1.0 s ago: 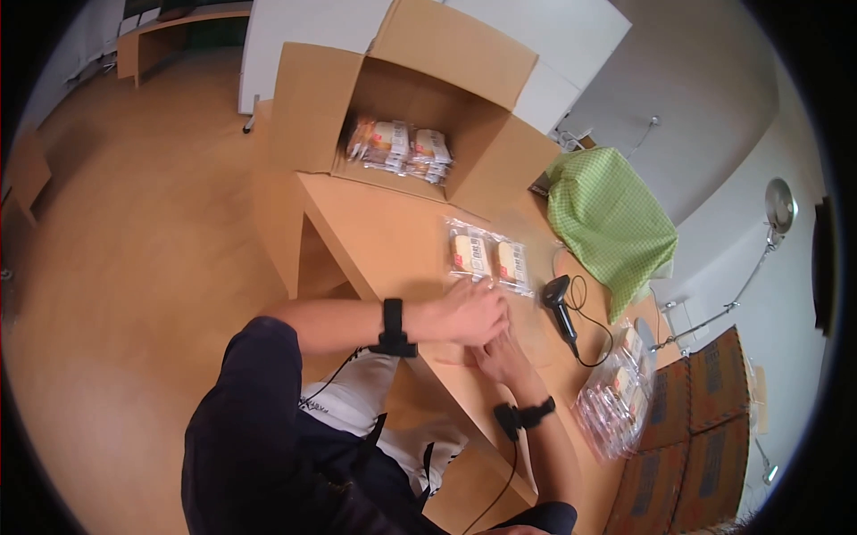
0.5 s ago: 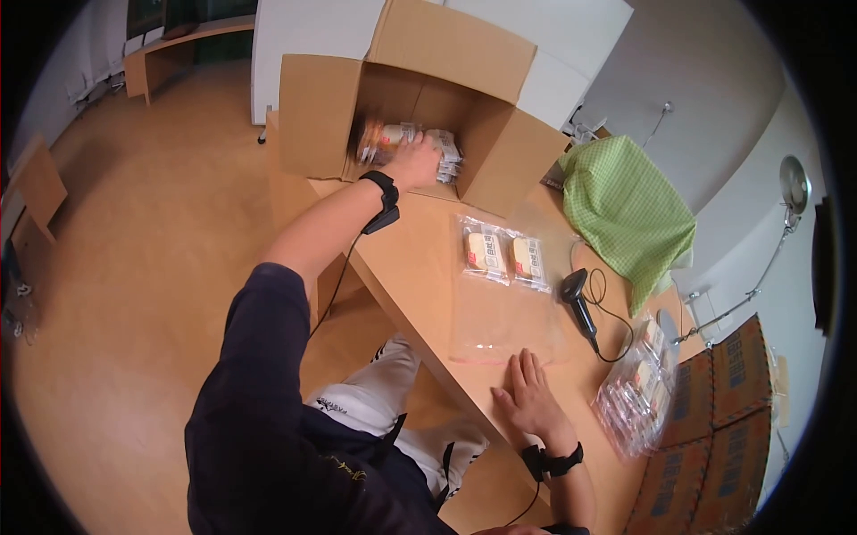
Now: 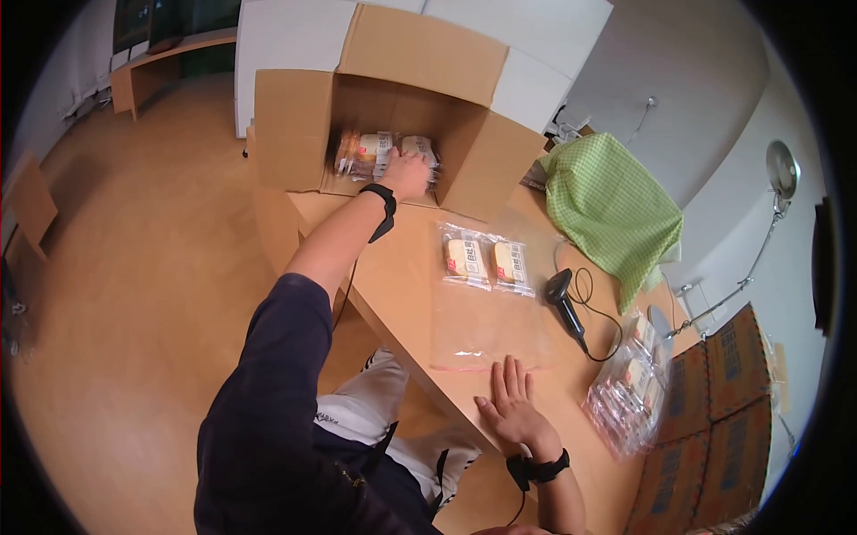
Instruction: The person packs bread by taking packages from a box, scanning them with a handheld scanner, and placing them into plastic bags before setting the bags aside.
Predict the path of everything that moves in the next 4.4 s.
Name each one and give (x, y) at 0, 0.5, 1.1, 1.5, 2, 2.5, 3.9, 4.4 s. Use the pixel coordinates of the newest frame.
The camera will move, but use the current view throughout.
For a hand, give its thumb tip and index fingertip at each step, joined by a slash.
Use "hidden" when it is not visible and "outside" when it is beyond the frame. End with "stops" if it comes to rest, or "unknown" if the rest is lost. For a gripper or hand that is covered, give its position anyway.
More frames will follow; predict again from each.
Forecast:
wrapped toast slice with white label: (418, 150) (417, 151) (418, 147) (432, 156) (525, 198) (545, 245) (525, 245) (522, 241)
black handheld barcode scanner: (562, 301) (562, 301) (562, 301) (562, 301) (562, 301) (567, 284) (566, 291) (561, 282)
left hand: (417, 179)/(423, 168) (411, 181)/(419, 172) (414, 173)/(416, 162) (418, 170)/(425, 160) (493, 204)/(501, 197) (520, 237)/(524, 234) (509, 245)/(514, 247) (507, 245)/(513, 245)

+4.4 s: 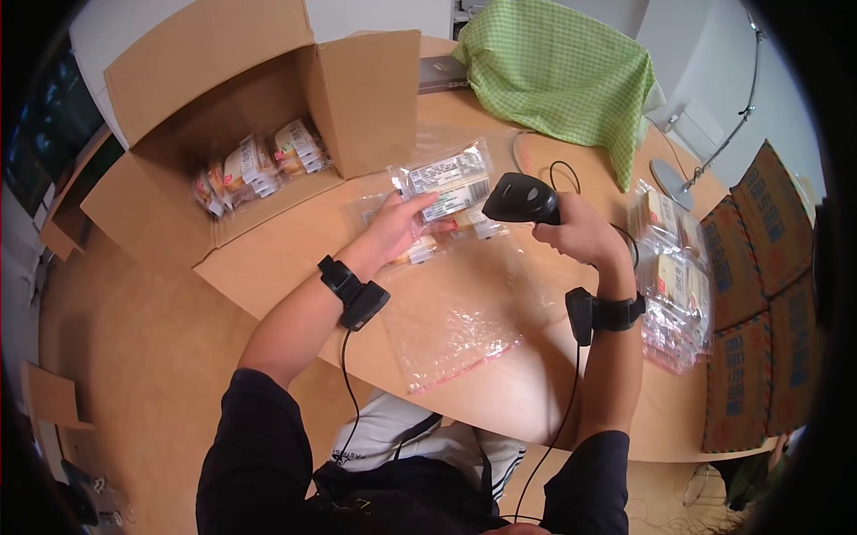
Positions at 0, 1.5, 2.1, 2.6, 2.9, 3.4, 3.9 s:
wrapped toast slice with white label: (447, 182) (452, 184) (461, 194) (465, 216) (470, 215) (484, 210) (540, 162)
black handheld barcode scanner: (530, 203) (535, 201) (554, 214) stops
left hand: (434, 194)/(446, 185) (433, 196)/(444, 184) (422, 200)/(448, 179) (433, 194)/(450, 186) (435, 196)/(448, 186) (447, 222)/(457, 210) (474, 270)/(483, 254)
right hand: (541, 231)/(547, 227) (542, 227)/(547, 196) (497, 218)/(490, 189) (519, 219)/(488, 181) (528, 187)/(517, 167) (513, 188)/(523, 165) (562, 196)/(555, 174)

